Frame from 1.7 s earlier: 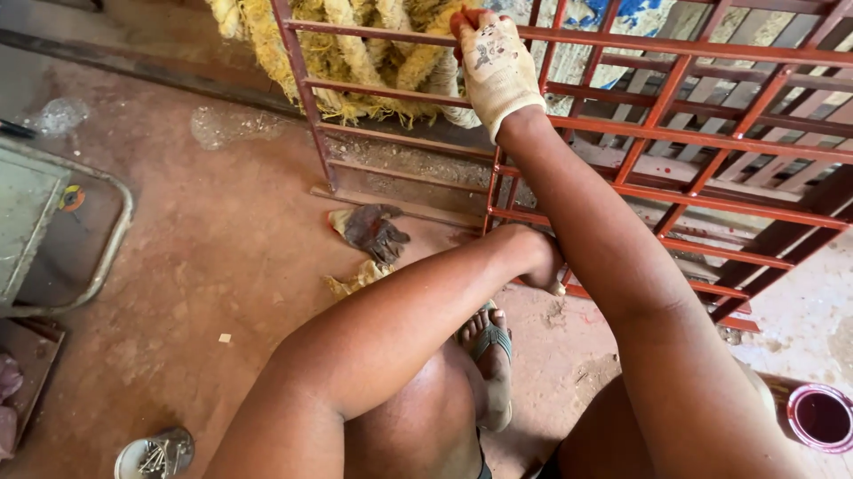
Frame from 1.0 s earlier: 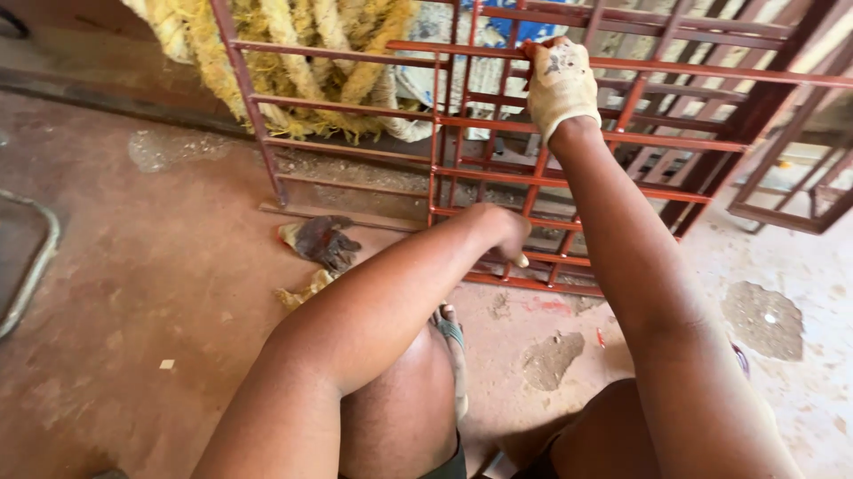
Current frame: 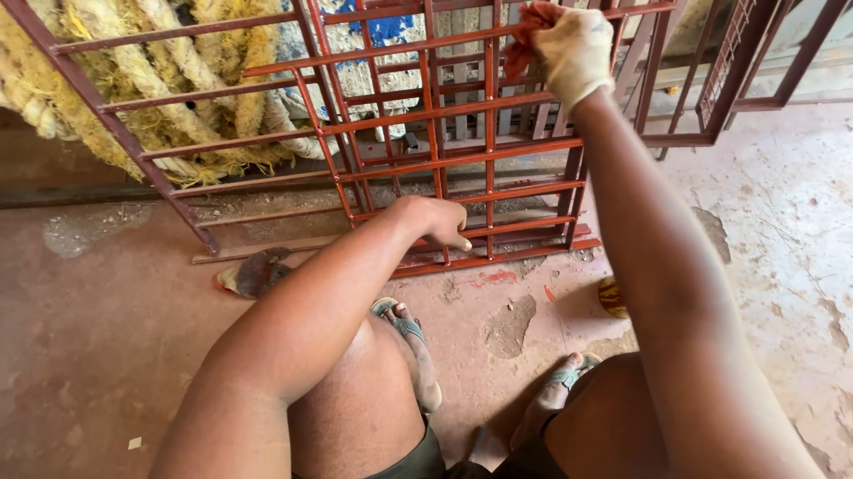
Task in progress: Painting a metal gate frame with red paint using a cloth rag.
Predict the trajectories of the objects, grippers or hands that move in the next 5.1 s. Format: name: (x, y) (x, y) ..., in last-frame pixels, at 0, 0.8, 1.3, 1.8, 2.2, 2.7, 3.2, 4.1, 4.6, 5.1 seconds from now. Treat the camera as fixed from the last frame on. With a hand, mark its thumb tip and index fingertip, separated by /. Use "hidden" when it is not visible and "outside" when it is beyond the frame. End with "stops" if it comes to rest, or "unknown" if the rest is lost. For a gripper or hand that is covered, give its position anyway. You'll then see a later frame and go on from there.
red paint-soaked cloth rag: (528, 37) (507, 60) (498, 65) (494, 80) (493, 102) (555, 85) (627, 82) (687, 253) (645, 260) (643, 263)
left hand: (467, 252)/(451, 234) (460, 250)/(442, 233) (467, 252)/(453, 231) (468, 255)/(453, 232) (474, 256)/(453, 241) (550, 274)/(538, 250) (592, 298)/(586, 277) (568, 278)/(570, 252) (625, 272)/(633, 251) (629, 279)/(633, 261)
right hand: (541, 45)/(567, 32) (512, 70)/(514, 60) (513, 62)/(510, 61) (494, 76)/(504, 85) (520, 110)/(515, 105) (557, 85)/(546, 80) (611, 80)/(624, 59) (681, 256)/(691, 257) (652, 270)/(654, 272) (647, 268)/(653, 270)

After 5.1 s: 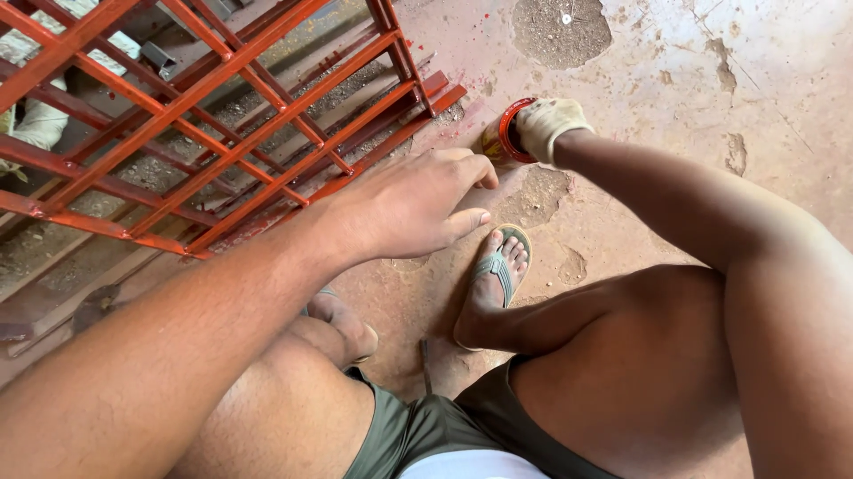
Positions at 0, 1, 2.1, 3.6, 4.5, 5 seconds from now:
red paint-soaked cloth rag: (518, 129) (530, 122) (535, 122) (523, 119) (515, 127) (516, 129)
left hand: (485, 218)/(484, 185) (396, 233)/(394, 205) (387, 235)/(384, 210) (386, 238)/(382, 211) stops
right hand: (524, 134)/(531, 132) (569, 124)/(567, 122) (551, 122)/(540, 112) (533, 129)/(524, 114) (526, 146)/(511, 129) (538, 148)/(523, 147)

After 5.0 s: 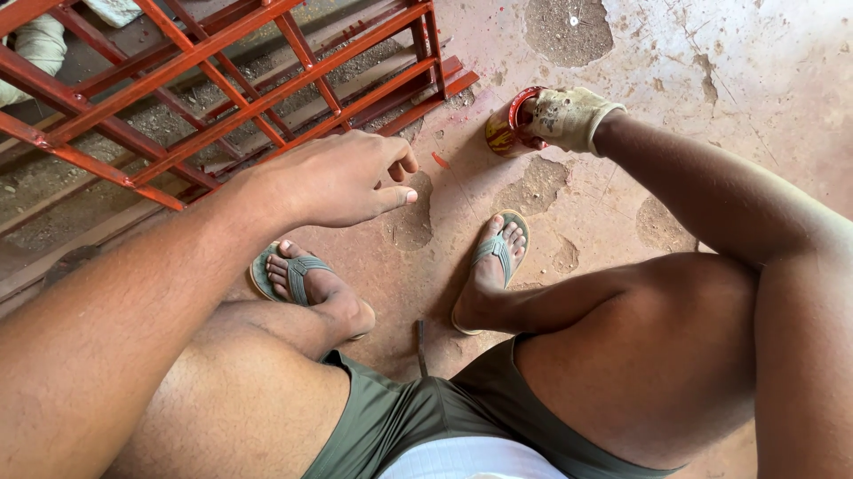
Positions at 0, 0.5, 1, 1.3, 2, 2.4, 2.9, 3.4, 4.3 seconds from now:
red paint-soaked cloth rag: (528, 117) (548, 110) (550, 126) (544, 124) (538, 112) (534, 109) (548, 106) (554, 114) outside
left hand: (410, 198)/(402, 174) (405, 197)/(398, 174) (407, 199)/(397, 172) (407, 199)/(398, 173) (405, 197)/(395, 172) (406, 195)/(396, 172) (408, 196)/(401, 169) (405, 195)/(395, 167) (435, 159)/(426, 126)
right hand: (548, 137)/(533, 136) (604, 104)/(597, 88) (553, 138)/(567, 127) (556, 137)/(558, 133) (537, 106)/(564, 113) (536, 116)/(550, 115) (552, 115)/(570, 108) (554, 117)/(581, 123) outside

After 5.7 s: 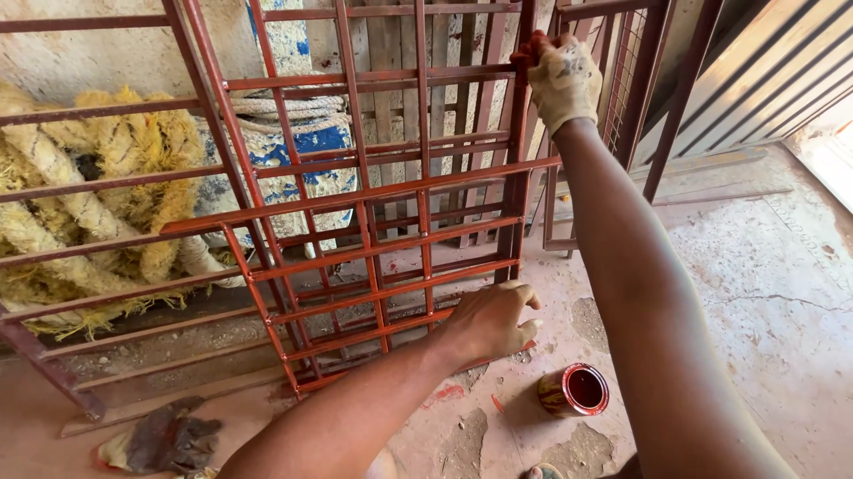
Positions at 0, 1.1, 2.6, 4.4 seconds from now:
red paint-soaked cloth rag: (530, 53) (505, 89) (512, 134) hidden
left hand: (532, 328)/(530, 307) (532, 327)/(529, 303) (536, 329)/(528, 309) (512, 343)/(502, 318)
right hand: (541, 49)/(546, 42) (535, 109)/(493, 94) (520, 145)/(507, 136) unknown

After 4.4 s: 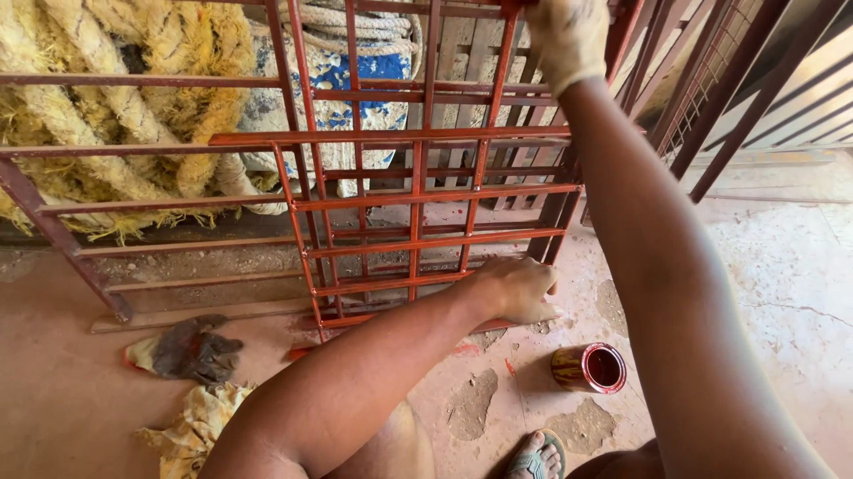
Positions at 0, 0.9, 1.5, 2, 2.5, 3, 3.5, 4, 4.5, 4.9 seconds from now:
red paint-soaked cloth rag: hidden (501, 49) (541, 96) (568, 97) (496, 89) (566, 75) (455, 100) (448, 93) (458, 30) (427, 71)
left hand: (555, 319)/(545, 293) (550, 317)/(546, 292) (553, 317)/(545, 290) (554, 320)/(548, 294) (561, 320)/(553, 293) (539, 317)/(521, 295) (527, 313)/(508, 298) (524, 311)/(504, 297) (523, 310)/(502, 295) (521, 312)/(506, 290)

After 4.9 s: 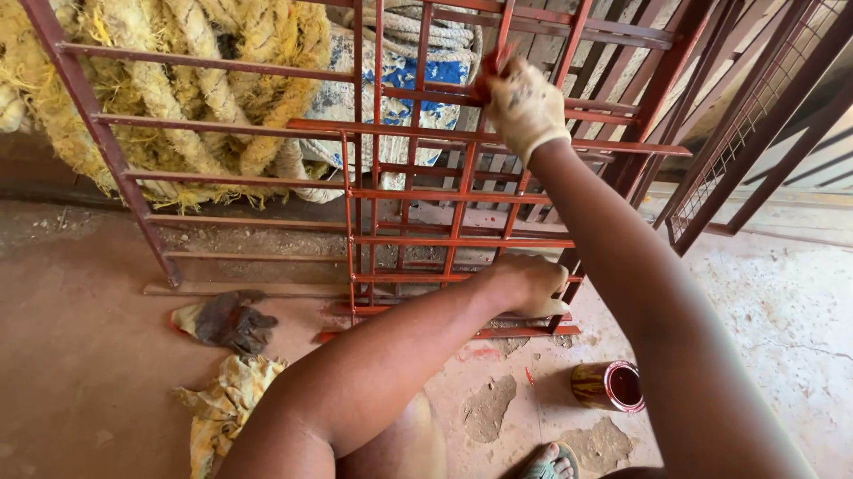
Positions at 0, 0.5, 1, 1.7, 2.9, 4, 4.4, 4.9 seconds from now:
red paint-soaked cloth rag: (490, 75) (488, 11) (478, 76) (473, 97) (493, 114) (601, 247) (587, 248) (581, 255)
left hand: (562, 315)/(547, 293) (557, 312)/(534, 296) (557, 314)/(536, 299) (554, 315)/(528, 301) (522, 307)/(501, 290) (464, 279)/(460, 270) (480, 272)/(471, 271) (526, 226)/(510, 235)
right hand: (485, 97)/(480, 80) (503, 24)/(514, 13) (499, 80)/(500, 68) (485, 113)/(483, 104) (497, 133)/(507, 126) (600, 254)/(601, 252) (597, 259)/(595, 254) (591, 267)/(589, 255)

